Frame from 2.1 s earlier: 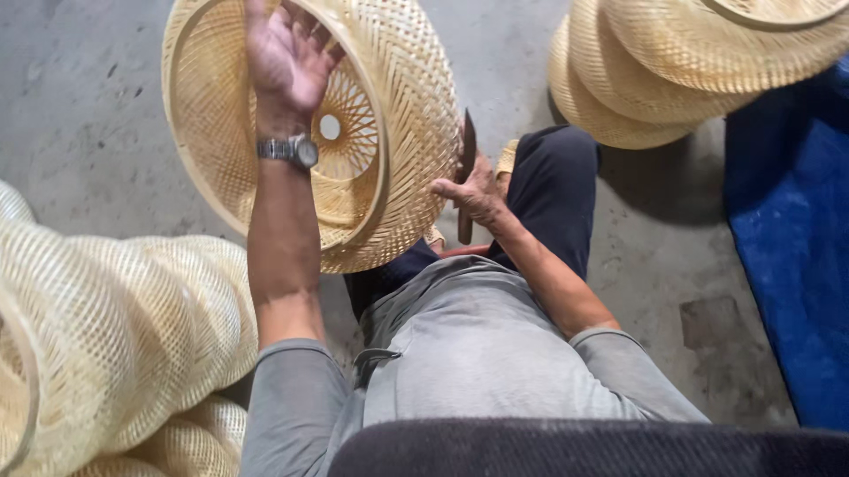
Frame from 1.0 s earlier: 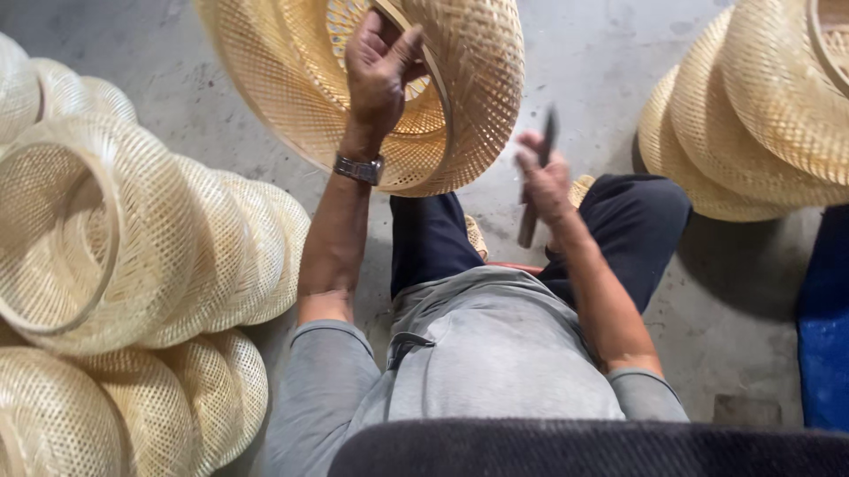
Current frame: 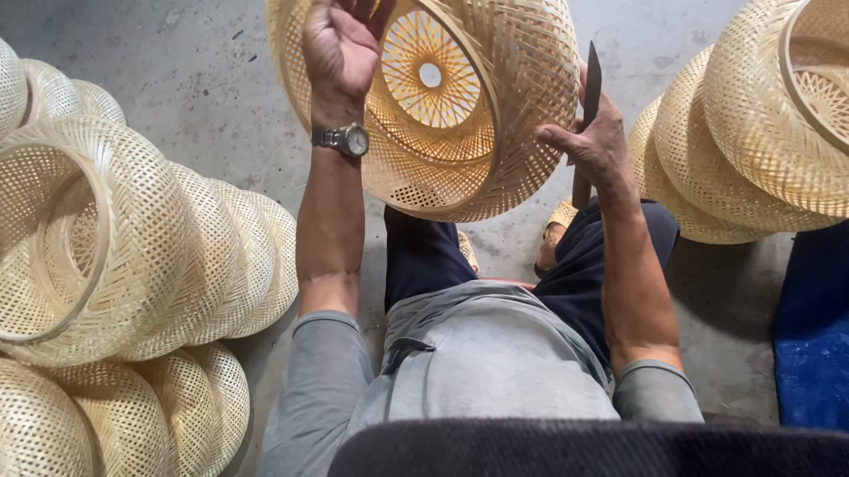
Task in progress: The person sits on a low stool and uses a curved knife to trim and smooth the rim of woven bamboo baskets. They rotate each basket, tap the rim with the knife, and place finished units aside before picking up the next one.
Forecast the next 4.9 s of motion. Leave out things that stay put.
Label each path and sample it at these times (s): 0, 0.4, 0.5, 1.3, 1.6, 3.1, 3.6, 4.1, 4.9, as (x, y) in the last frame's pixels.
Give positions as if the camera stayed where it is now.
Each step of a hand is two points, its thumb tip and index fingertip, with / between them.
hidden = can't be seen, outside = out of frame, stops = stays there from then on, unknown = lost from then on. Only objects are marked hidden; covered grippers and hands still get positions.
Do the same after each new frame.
woven bamboo basket: (424, 90) (405, 92) (402, 92) (367, 96) (360, 111) (401, 106) (410, 101) (424, 112) (373, 125)
curved knife: (586, 126) (579, 152) (579, 148) (546, 143) (555, 134) hidden hidden hidden (558, 150)
right hand: (533, 132)/(569, 58) (542, 138)/(564, 103) (545, 136)/(564, 105) (504, 139)/(532, 91) (512, 131)/(543, 83) (485, 167)/(566, 107) (502, 181)/(572, 128) (510, 201)/(579, 165) (508, 161)/(548, 88)

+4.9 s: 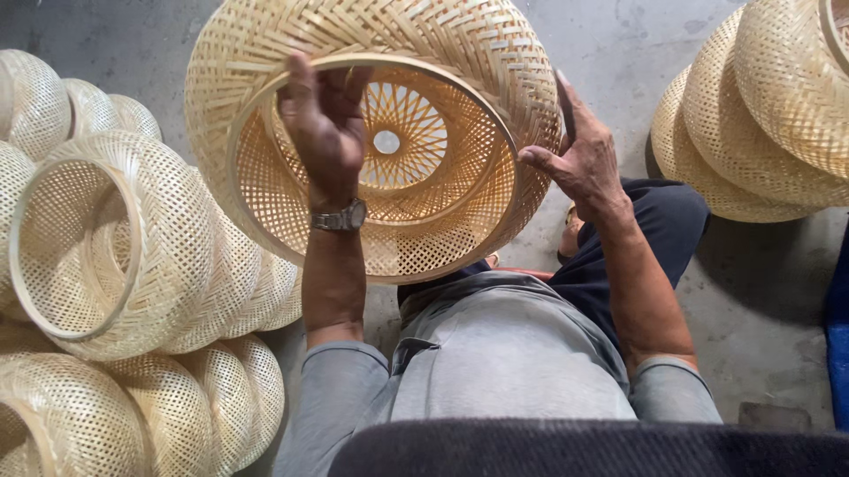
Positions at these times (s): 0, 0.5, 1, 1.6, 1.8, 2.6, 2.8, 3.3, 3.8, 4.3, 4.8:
woven bamboo basket: (374, 133) (366, 113) (363, 131) stops
curved knife: (570, 139) (561, 164) (565, 165) (544, 169) (543, 169) (530, 180) (530, 179) (539, 150) (546, 173) (537, 162) (536, 162)
left hand: (300, 59)/(326, 56) (404, 5)/(393, 17) (378, 31)/(382, 37) (392, 54)/(402, 56) (394, 56)/(403, 53) (400, 59)/(415, 63) (401, 57)/(413, 60) (390, 58)/(398, 51) (387, 58)/(394, 58) (381, 58)/(388, 54) (384, 60)/(392, 66)
right hand: (517, 156)/(556, 73) (516, 155)/(550, 102) (549, 145)/(541, 133) (510, 139)/(518, 135) (503, 139)/(519, 144) (497, 136)/(511, 142) (493, 131)/(508, 138) (495, 115)/(507, 142) (505, 133)/(510, 155) (497, 137)/(483, 97) (507, 123)/(483, 103)

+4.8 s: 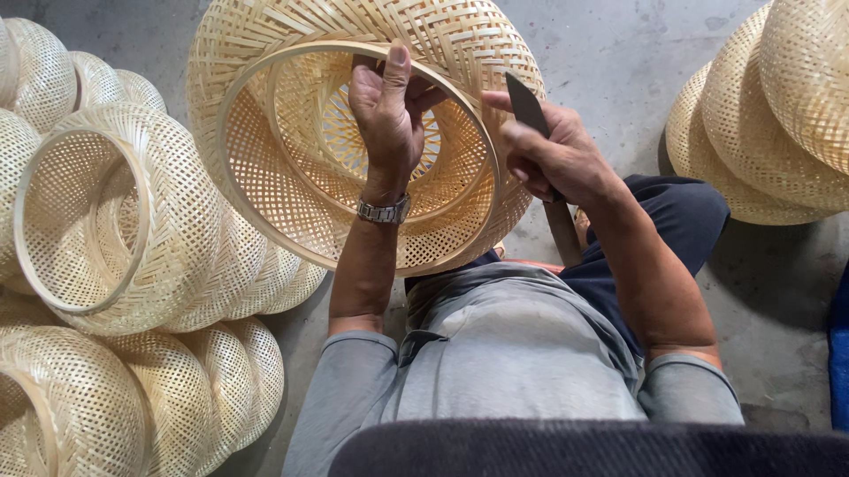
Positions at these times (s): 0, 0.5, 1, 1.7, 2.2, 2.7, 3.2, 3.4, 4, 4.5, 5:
woven bamboo basket: (365, 126) (361, 127) (361, 125) (359, 128) (351, 133) (357, 132) (385, 130) (388, 130) (383, 135) (396, 134) (404, 138)
curved knife: (545, 164) (558, 158) (545, 157) (528, 153) (528, 162) (526, 176) (555, 134) (550, 127) (559, 107) (573, 76) (573, 66)
left hand: (392, 54)/(400, 59) (399, 59)/(402, 65) (388, 46)/(396, 52) (393, 49)/(397, 50) (412, 67)/(386, 78) (446, 90)/(391, 53) (455, 102)/(421, 66) (459, 114)/(425, 66) (465, 112)/(429, 72) (471, 124)/(442, 74) (480, 135)/(451, 79)
right hand: (517, 124)/(493, 101) (518, 107)/(523, 121) (485, 107)/(505, 111) (499, 115)/(505, 114) (475, 106)/(485, 122) (483, 128)/(499, 133) (490, 109)/(536, 26) (488, 111)/(525, 36) (508, 99)/(504, 62) (498, 135)/(477, 81) (508, 142)/(481, 92)

